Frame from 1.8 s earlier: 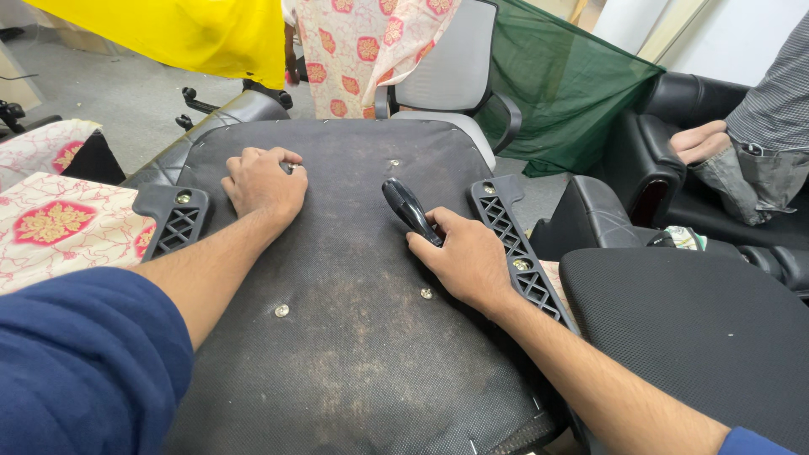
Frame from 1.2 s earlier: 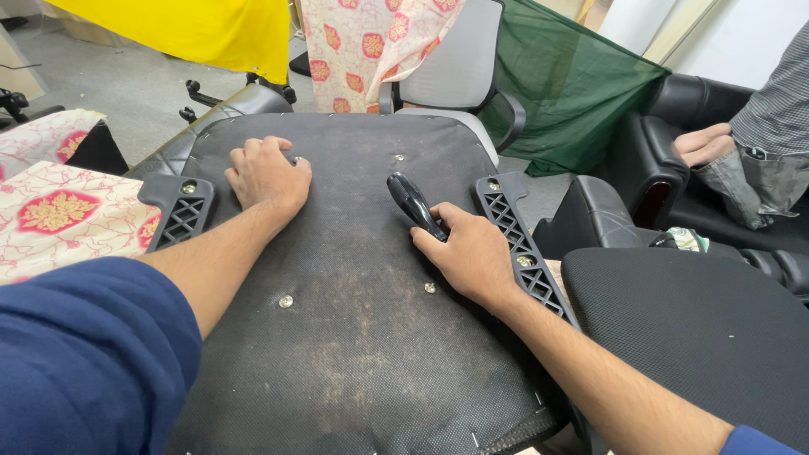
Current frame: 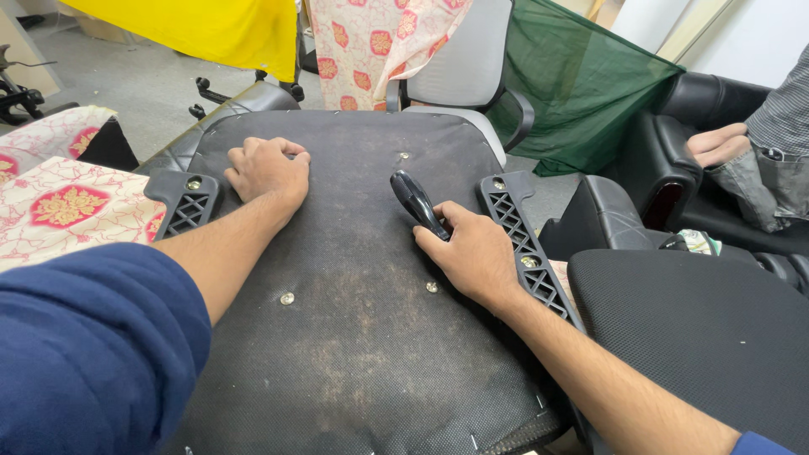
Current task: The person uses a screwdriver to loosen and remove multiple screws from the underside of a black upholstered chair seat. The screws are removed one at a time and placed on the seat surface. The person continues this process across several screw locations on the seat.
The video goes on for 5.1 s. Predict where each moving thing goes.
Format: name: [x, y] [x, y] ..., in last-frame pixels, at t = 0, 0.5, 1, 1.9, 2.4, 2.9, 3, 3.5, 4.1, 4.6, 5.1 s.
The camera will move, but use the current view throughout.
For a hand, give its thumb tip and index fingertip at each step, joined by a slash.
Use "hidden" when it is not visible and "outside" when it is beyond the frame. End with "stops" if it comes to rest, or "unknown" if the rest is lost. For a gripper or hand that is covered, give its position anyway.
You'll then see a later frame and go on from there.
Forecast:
black-handled screwdriver: [422, 210] [422, 209] [421, 209] [422, 211] [373, 36] [316, 59] [316, 61] [315, 63] [294, 60] stops
left hand: [306, 159]/[302, 157] [302, 159]/[299, 155] [303, 158]/[297, 155] [298, 162]/[295, 155] [327, 177]/[295, 152] stops
right hand: [419, 232]/[432, 219] [418, 233]/[431, 219] [417, 233]/[430, 219] [418, 231]/[429, 228] [354, 53]/[361, 49] [300, 75]/[310, 56] [300, 79]/[311, 60] [300, 79]/[309, 58] [288, 92]/[304, 82] [290, 89]/[292, 87] [288, 90]/[297, 85]

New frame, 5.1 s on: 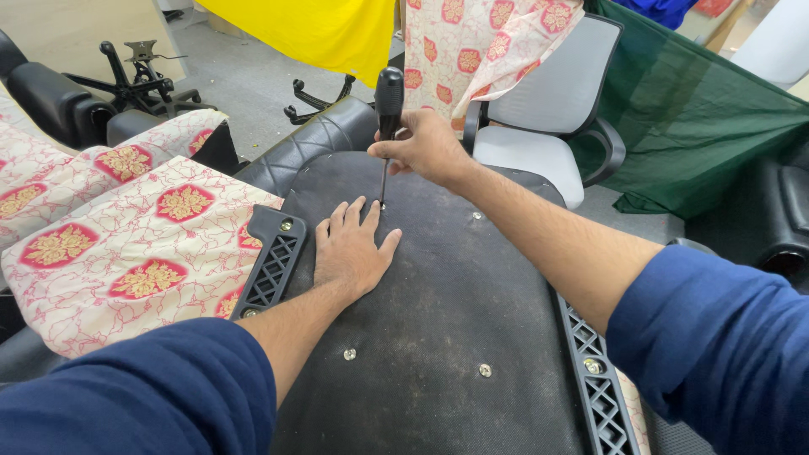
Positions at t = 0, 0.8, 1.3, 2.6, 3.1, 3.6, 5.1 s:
black-handled screwdriver: [388, 124] [382, 126] [415, 129] [388, 126] [395, 125] [389, 126] [488, 349]
left hand: [397, 235]/[374, 203] [397, 234]/[373, 203] [396, 234]/[372, 202] [396, 234]/[372, 204] [396, 235]/[372, 203] [396, 235]/[372, 203] [406, 358]/[390, 301]
right hand: [374, 151]/[383, 143] [374, 154]/[380, 143] [391, 149]/[411, 142] [375, 154]/[380, 144] [378, 153]/[388, 140] [380, 153]/[377, 141] [481, 370]/[471, 321]

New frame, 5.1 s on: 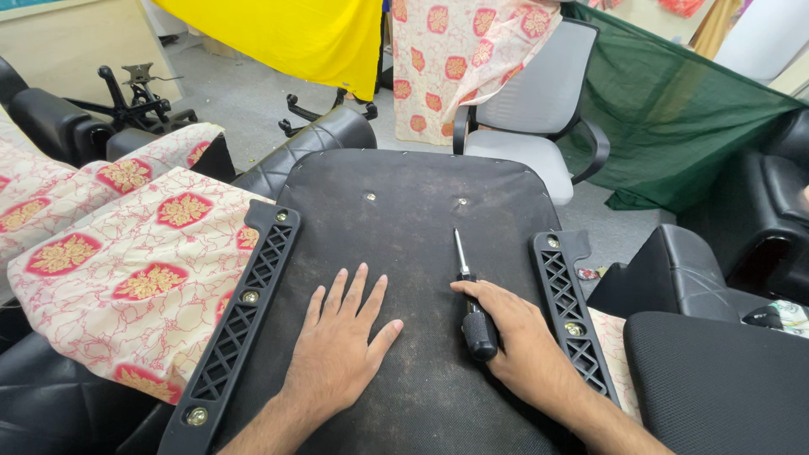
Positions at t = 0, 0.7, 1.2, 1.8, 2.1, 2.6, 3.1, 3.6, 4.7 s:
black-handled screwdriver: [473, 310] [478, 316] [477, 307] [560, 256] [531, 256] [512, 253] [508, 247] [506, 249] [561, 220]
left hand: [397, 328]/[380, 277] [398, 328]/[380, 275] [419, 346]/[394, 293] [470, 352]/[459, 336] [477, 345]/[464, 334] [472, 340]/[460, 329] [479, 335]/[462, 323] [479, 335]/[462, 324] [484, 340]/[470, 327]
right hand: [467, 330]/[456, 284] [480, 338]/[462, 290] [483, 329]/[464, 285] [544, 259]/[542, 263] [513, 266]/[515, 263] [494, 287]/[495, 262] [491, 282]/[497, 265] [500, 286]/[487, 257] [543, 250]/[533, 233]

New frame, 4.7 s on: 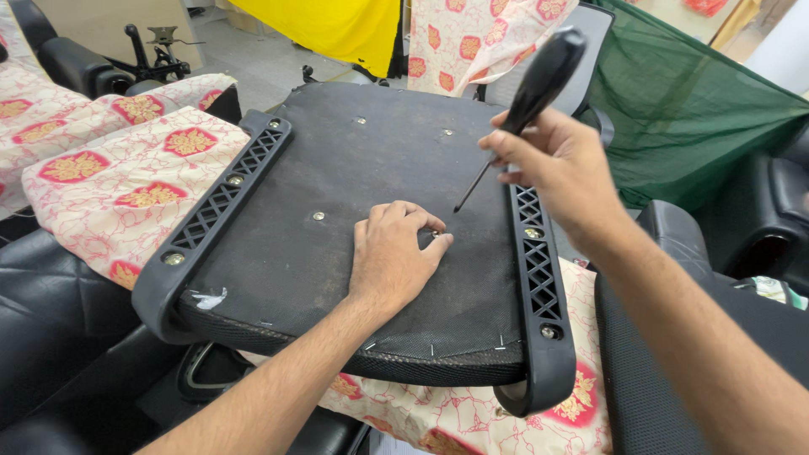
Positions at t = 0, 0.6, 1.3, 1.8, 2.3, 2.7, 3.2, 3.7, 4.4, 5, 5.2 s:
black-handled screwdriver: [522, 111] [590, 78] [574, 81] [591, 89] [572, 77] [574, 79] [625, 112] [624, 130] [624, 133] [618, 135] [611, 132]
left hand: [448, 243]/[438, 234] [539, 233]/[510, 192] [544, 243]/[520, 201] [543, 244]/[519, 204] [545, 247]/[527, 210] [542, 248]/[532, 230] [545, 251]/[529, 234] [545, 251]/[527, 233] [547, 236]/[529, 233] [548, 228]/[533, 223] [547, 227]/[536, 220]
right hand: [503, 139]/[497, 129] [570, 96]/[568, 92] [551, 103]/[558, 93] [551, 103]/[574, 97] [553, 99]/[555, 93] [541, 96]/[561, 93] [605, 115]/[596, 123] [601, 144]/[594, 146] [600, 161]/[585, 153] [597, 165]/[581, 151] [586, 159]/[581, 148]

